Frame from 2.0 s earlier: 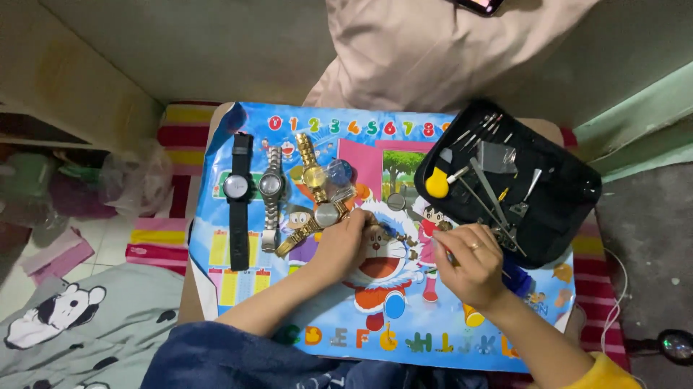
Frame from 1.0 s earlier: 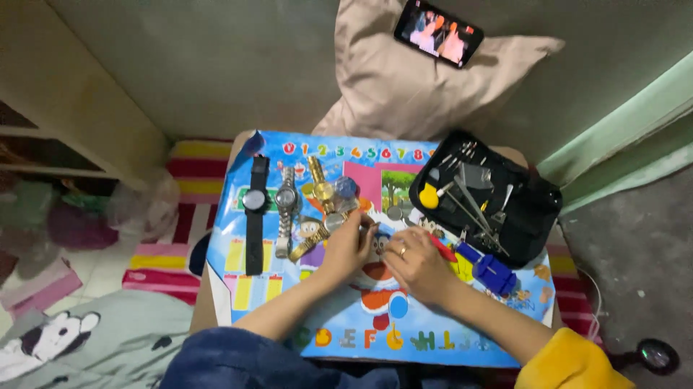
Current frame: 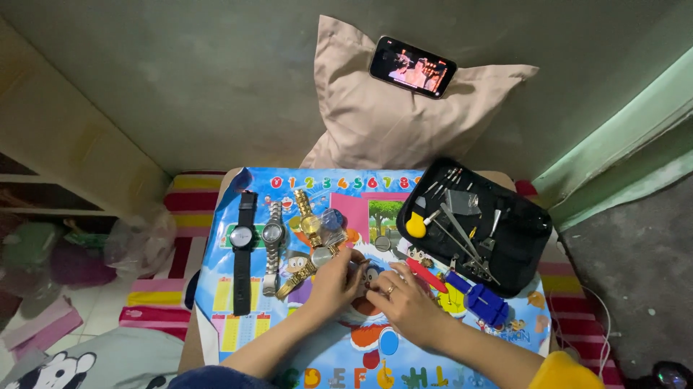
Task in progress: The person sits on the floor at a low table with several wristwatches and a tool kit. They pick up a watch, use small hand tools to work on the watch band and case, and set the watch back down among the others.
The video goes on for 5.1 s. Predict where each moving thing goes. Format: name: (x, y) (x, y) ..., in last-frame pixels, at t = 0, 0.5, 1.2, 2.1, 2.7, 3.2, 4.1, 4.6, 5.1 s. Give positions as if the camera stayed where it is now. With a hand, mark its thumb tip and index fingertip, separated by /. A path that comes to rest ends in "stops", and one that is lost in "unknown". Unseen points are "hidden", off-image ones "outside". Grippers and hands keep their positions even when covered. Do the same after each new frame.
small metal wristwatch with thin band: (367, 277) (368, 278) (369, 278) (381, 286) stops
left hand: (363, 271)/(360, 262) (362, 272)/(364, 259) (365, 272)/(363, 266) (379, 287)/(385, 280) (376, 283)/(380, 278) (375, 284)/(380, 280) (376, 283)/(379, 281) (377, 287)/(380, 285) (375, 290)/(380, 287)
right hand: (383, 306)/(370, 296) (378, 310)/(370, 304) (379, 316)/(367, 307) (386, 289)/(385, 280) (381, 296)/(377, 289) (380, 350)/(375, 343) (381, 325)/(375, 326) (384, 305)/(379, 302) (383, 299)/(379, 292)

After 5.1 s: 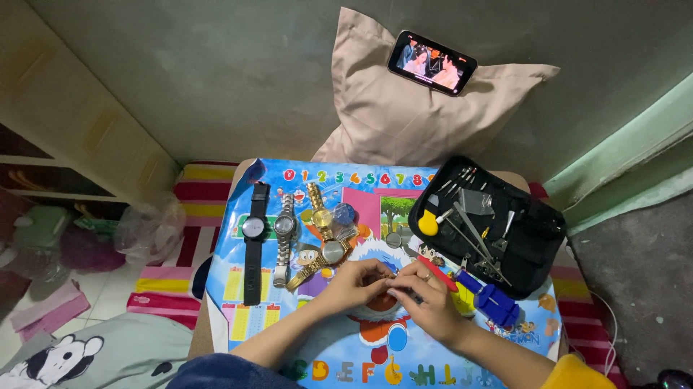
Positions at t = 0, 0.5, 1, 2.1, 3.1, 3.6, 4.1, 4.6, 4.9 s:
right hand: (394, 293)/(390, 286) (397, 291)/(392, 283) (393, 295)/(392, 286) (395, 291)/(392, 282) (402, 288)/(393, 279) (398, 288)/(393, 276) (395, 291)/(394, 272) stops

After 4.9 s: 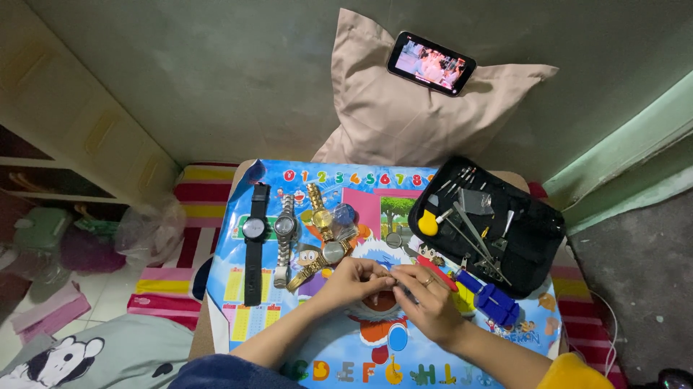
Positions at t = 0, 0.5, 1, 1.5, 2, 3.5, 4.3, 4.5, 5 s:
thin dark hand tool: (408, 292) hidden hidden hidden hidden (407, 293) (408, 295) (408, 294) (434, 259)
right hand: (397, 290)/(393, 271) (396, 291)/(390, 272) (395, 293)/(390, 273) (395, 294)/(390, 274) (396, 295)/(390, 274) (396, 292)/(391, 273) (396, 294)/(391, 275) (394, 292)/(392, 274) (418, 255)/(414, 251)

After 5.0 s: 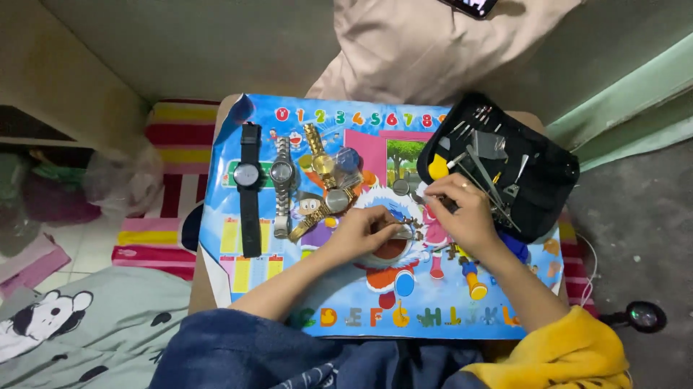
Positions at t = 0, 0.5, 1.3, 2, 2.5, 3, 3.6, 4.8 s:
small metal wristwatch with thin band: (401, 231) (404, 256) (406, 256) (414, 231) (417, 236) (419, 236) (415, 233) (411, 229)
thin dark hand tool: (445, 202) (415, 194) hidden hidden hidden hidden hidden hidden
left hand: (396, 230)/(394, 229) (401, 254)/(399, 251) (401, 250)/(402, 246) (403, 236)/(405, 234) (406, 239)/(407, 235) (405, 238)/(407, 235) (402, 237)/(404, 235) (400, 234)/(404, 228)
right hand: (428, 198)/(424, 195) (404, 205)/(401, 200) (410, 191)/(409, 191) unknown

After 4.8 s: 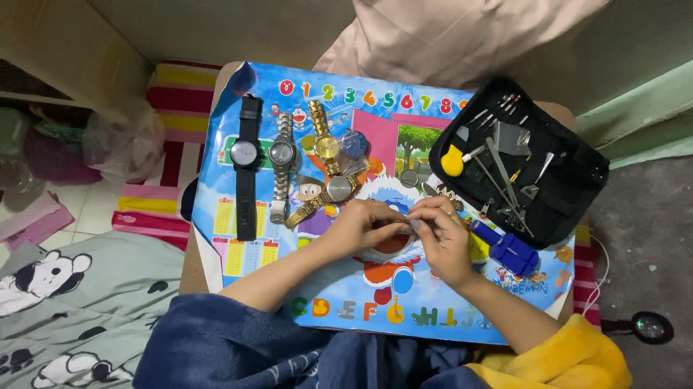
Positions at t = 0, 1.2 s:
small metal wristwatch with thin band: (412, 225) (391, 229)
left hand: (400, 229)/(405, 223) (384, 237)/(382, 207)
right hand: (414, 217)/(407, 219) (395, 233)/(396, 224)

